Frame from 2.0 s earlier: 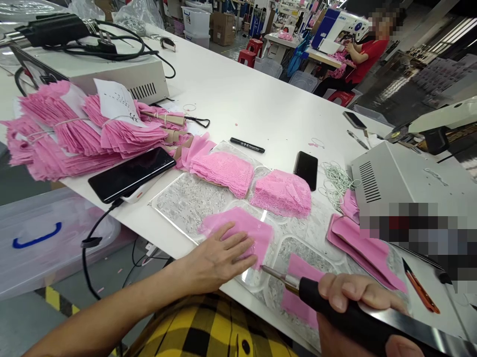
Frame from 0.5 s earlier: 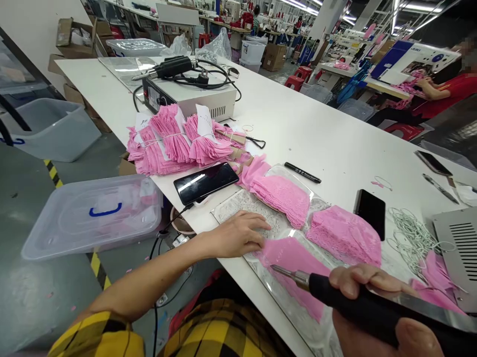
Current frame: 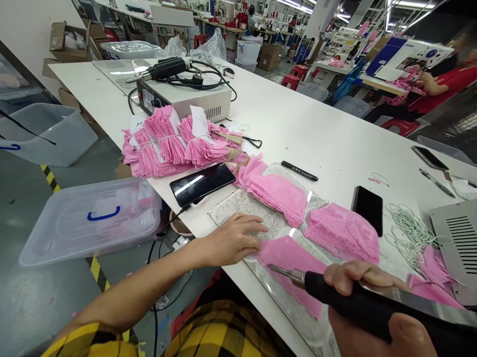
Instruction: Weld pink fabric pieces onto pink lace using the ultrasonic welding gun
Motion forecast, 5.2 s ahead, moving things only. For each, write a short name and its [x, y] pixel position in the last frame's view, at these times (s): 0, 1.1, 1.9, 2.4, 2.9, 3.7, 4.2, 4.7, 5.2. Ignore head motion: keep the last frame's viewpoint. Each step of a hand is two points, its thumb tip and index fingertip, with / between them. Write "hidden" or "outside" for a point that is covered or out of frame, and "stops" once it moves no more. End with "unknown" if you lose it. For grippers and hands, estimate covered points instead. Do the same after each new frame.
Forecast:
black ultrasonic welding gun: [380, 312] [353, 284] [368, 282] [371, 278] [441, 290] outside outside outside outside
left hand: [259, 250]/[257, 253] [233, 240]/[259, 250] [227, 240]/[253, 250] [226, 241]/[254, 250] [225, 237]/[260, 244] [290, 270]/[305, 270] [312, 287]/[320, 274] [315, 288]/[321, 273] [315, 294]/[323, 275]
right hand: [410, 319]/[369, 285] [355, 280]/[332, 259] [353, 269]/[336, 251] [353, 261]/[341, 252] [408, 259]/[395, 252] outside/[465, 297] outside outside outside

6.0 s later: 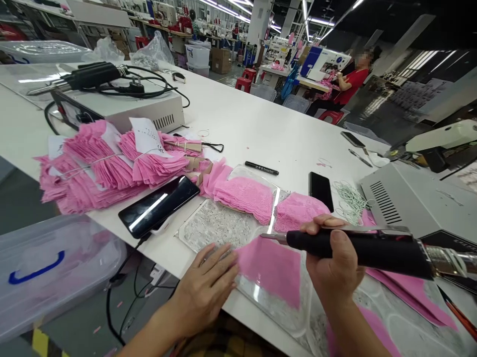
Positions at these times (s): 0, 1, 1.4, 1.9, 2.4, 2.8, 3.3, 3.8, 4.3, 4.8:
black ultrasonic welding gun: [358, 249] [363, 251] [356, 254] [347, 256] [338, 259] [345, 262] [314, 264] [354, 265] [395, 265] [381, 261]
left hand: [230, 277]/[243, 269] [226, 283]/[239, 270] [228, 281]/[238, 268] [227, 285]/[237, 269] [224, 287]/[234, 273] [227, 288]/[238, 270] [232, 294]/[237, 273] [231, 297]/[235, 275] [233, 280]/[245, 264] [231, 280]/[245, 265]
right hand: [332, 230]/[327, 228] [335, 232]/[329, 230] [329, 238]/[321, 235] [324, 238]/[318, 237] [312, 241]/[309, 240] [323, 245]/[311, 238] [304, 249]/[296, 245] unknown

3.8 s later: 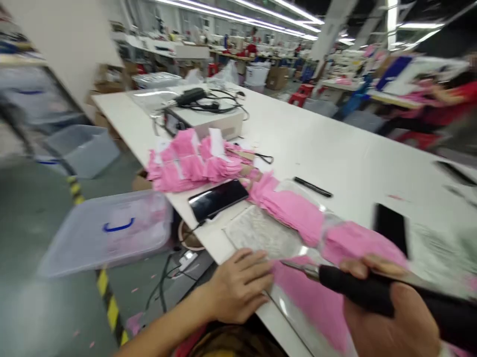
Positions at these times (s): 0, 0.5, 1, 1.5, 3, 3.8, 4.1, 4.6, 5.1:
black ultrasonic welding gun: [456, 328] outside outside outside outside outside outside outside outside
left hand: [270, 300]/[276, 282] [272, 285]/[287, 275] [270, 285]/[287, 276] [269, 283]/[287, 275] [268, 283]/[288, 276] [275, 289]/[298, 283] outside/[352, 352] outside outside

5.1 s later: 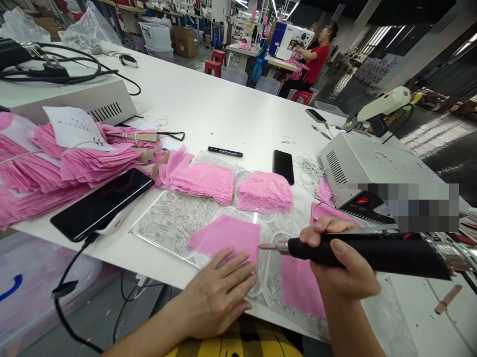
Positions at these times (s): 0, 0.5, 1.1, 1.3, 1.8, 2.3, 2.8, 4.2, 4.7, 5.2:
black ultrasonic welding gun: [367, 255] [367, 261] [448, 289] [429, 282] [429, 279] [439, 287] [433, 290] outside [474, 305] outside
left hand: [250, 300]/[259, 279] [250, 304]/[261, 284] [279, 292]/[291, 280] [291, 285]/[298, 271] [294, 288]/[298, 270] [292, 303]/[299, 287] [287, 313]/[297, 298] [296, 281]/[300, 265] stops
right hand: [334, 243]/[331, 233] [332, 249]/[329, 240] [402, 269]/[397, 254] [394, 265]/[391, 251] [388, 262]/[387, 248] [394, 267]/[393, 257] [392, 272]/[390, 261] [436, 290]/[439, 278] [422, 280]/[427, 273] [451, 298]/[451, 286]

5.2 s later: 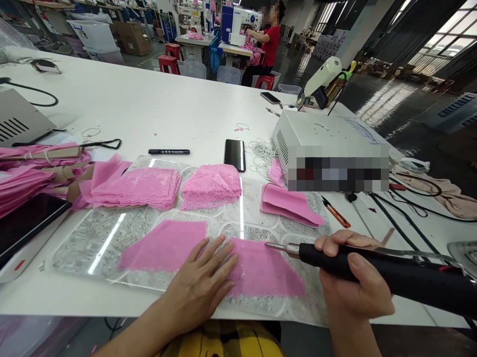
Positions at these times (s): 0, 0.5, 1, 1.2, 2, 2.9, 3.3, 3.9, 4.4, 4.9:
black ultrasonic welding gun: [384, 273] [396, 274] [404, 272] [401, 273] [408, 273] [440, 286] [440, 289] outside outside outside
right hand: [352, 257]/[351, 245] [358, 258]/[356, 246] [361, 259]/[362, 248] [365, 259]/[367, 249] [370, 260]/[371, 248] [386, 271]/[385, 258] [387, 276]/[386, 263] [415, 293]/[410, 279] [416, 296]/[410, 284] [457, 329]/[447, 309]

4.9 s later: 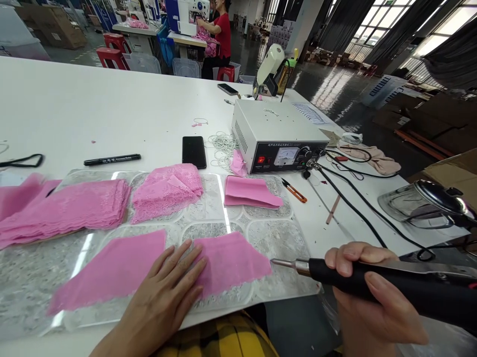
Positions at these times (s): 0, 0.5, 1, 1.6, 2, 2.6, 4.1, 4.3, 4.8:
black ultrasonic welding gun: [395, 287] [392, 283] [419, 301] [393, 311] [293, 307] [293, 307] hidden hidden hidden
pink fabric piece with lace: [114, 271] [114, 271] [114, 271] [114, 271] [114, 271] [114, 271] [42, 230] hidden hidden
pink fabric piece with lace: [227, 262] [227, 262] [228, 259] [217, 262] [144, 251] [107, 275] outside outside outside
left hand: [196, 281]/[209, 260] [196, 281]/[209, 260] [245, 288]/[247, 281] [230, 230]/[233, 237] [114, 245]/[116, 247] [83, 272]/[91, 269] outside [13, 247]/[33, 241] [130, 226]/[134, 233]
right hand: [370, 273]/[363, 259] [358, 270]/[353, 257] [366, 260]/[363, 254] [334, 281]/[318, 262] unknown

